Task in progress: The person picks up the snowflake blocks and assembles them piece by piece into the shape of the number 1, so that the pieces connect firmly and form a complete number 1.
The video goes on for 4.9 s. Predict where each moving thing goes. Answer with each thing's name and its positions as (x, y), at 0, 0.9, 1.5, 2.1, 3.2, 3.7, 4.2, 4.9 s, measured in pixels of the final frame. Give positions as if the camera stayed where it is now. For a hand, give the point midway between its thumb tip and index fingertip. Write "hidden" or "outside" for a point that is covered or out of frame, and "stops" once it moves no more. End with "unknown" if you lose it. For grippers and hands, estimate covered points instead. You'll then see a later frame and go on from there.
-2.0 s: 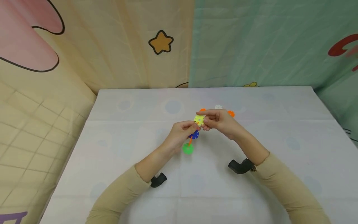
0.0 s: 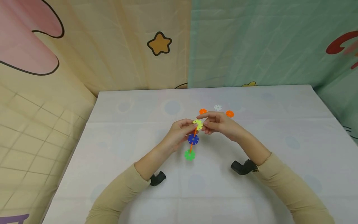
orange snowflake block: (230, 114) (230, 114) (230, 114) (229, 114) (221, 114) (211, 116) (205, 119) (203, 119)
right hand: (200, 122) (224, 114) (230, 111) (229, 112) (221, 112) (212, 115) (205, 117) (202, 118)

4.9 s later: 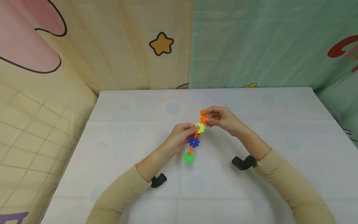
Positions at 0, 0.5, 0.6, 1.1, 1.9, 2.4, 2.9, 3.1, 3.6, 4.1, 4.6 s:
chain of interlocked snowflake blocks: (194, 142) (192, 145) (192, 145) (194, 146) (193, 147) (195, 147) (200, 147) (200, 147) (201, 151) (200, 148) (199, 146)
yellow snowflake block: (200, 128) (201, 132) (201, 132) (203, 133) (203, 134) (205, 134) (206, 133) (205, 132) (204, 135) (202, 133) (201, 132)
orange snowflake block: (204, 120) (203, 124) (203, 124) (204, 125) (203, 127) (206, 127) (205, 125) (206, 125) (205, 125) (203, 123) (202, 122)
left hand: (198, 129) (198, 131) (198, 132) (200, 133) (199, 134) (202, 133) (203, 133) (203, 129) (205, 126) (203, 125) (202, 123)
right hand: (203, 118) (203, 122) (203, 123) (204, 127) (204, 128) (206, 126) (204, 124) (205, 123) (202, 125) (207, 120) (220, 114)

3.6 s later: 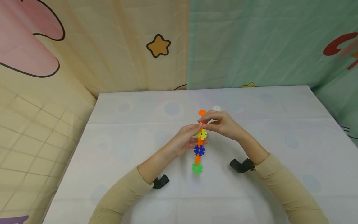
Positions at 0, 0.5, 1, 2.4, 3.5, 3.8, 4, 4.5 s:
chain of interlocked snowflake blocks: (199, 151) (198, 148) (197, 146) (195, 143) (196, 145) (196, 146) stops
yellow snowflake block: (202, 134) (200, 133) (199, 132) (197, 128) (198, 131) (199, 132) stops
green snowflake block: hidden (219, 121) (219, 121) (218, 123) (212, 118) (209, 116) (206, 116) (203, 118)
left hand: (203, 126) (201, 125) (200, 123) (197, 121) (199, 123) (199, 124) (200, 125) (201, 127)
right hand: (200, 125) (205, 120) (217, 114) (219, 122) (212, 117) (208, 114) (205, 114) (202, 116)

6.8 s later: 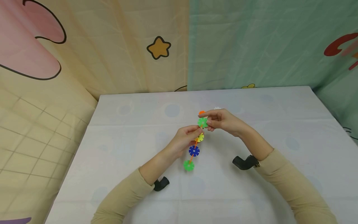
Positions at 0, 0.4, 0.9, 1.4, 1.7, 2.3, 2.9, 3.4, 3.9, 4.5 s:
white snowflake block: (217, 108) (217, 108) (217, 108) (217, 108) (217, 108) (217, 108) (217, 108) (217, 110) (216, 111) (210, 111)
right hand: (203, 120) (203, 121) (202, 122) (203, 122) (209, 121) (223, 112) (218, 108) (217, 110) (215, 110) (209, 110)

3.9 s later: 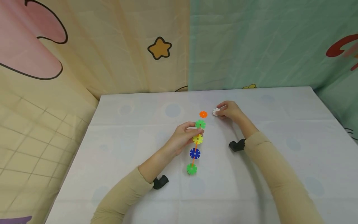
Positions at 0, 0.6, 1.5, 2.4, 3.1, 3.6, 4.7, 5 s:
chain of interlocked snowflake blocks: (195, 153) (195, 154) (194, 155) (194, 159) (194, 159) (192, 157) (200, 162) (196, 159)
white snowflake block: (216, 112) (210, 112) (202, 118) (200, 122) (200, 120) (202, 121) (202, 123) (196, 121)
left hand: (200, 128) (200, 128) (198, 127) (200, 130) (200, 128) (200, 128) (201, 122) (196, 119)
right hand: (216, 110) (209, 111) (201, 114) (201, 120) (201, 119) (203, 120) (204, 116) (209, 112)

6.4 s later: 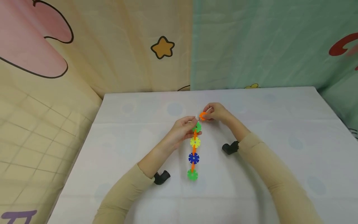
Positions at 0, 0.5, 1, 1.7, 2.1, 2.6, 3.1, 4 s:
chain of interlocked snowflake blocks: (194, 158) (193, 158) (192, 158) (189, 161) (190, 161) (191, 160) (194, 153) (198, 143)
yellow snowflake block: (195, 142) (195, 143) (196, 144) (195, 146) (195, 146) (195, 145) (196, 139) (196, 129)
orange snowflake block: (195, 134) (196, 135) (197, 136) (197, 139) (196, 139) (197, 137) (196, 132) (195, 123)
green snowflake block: (197, 127) (199, 129) (200, 129) (201, 132) (200, 132) (199, 131) (199, 126) (194, 116)
white snowflake block: (197, 118) (200, 119) (202, 120) (203, 123) (201, 123) (201, 123) (199, 118) (192, 110)
orange snowflake block: (203, 116) (204, 112) (205, 113) (204, 116) (201, 116) (202, 115) (198, 110) (191, 102)
left hand: (197, 119) (199, 121) (201, 121) (203, 125) (200, 123) (200, 119) (196, 113) (189, 105)
right hand: (203, 114) (204, 110) (204, 111) (199, 113) (197, 114) (199, 112) (203, 110) (200, 139)

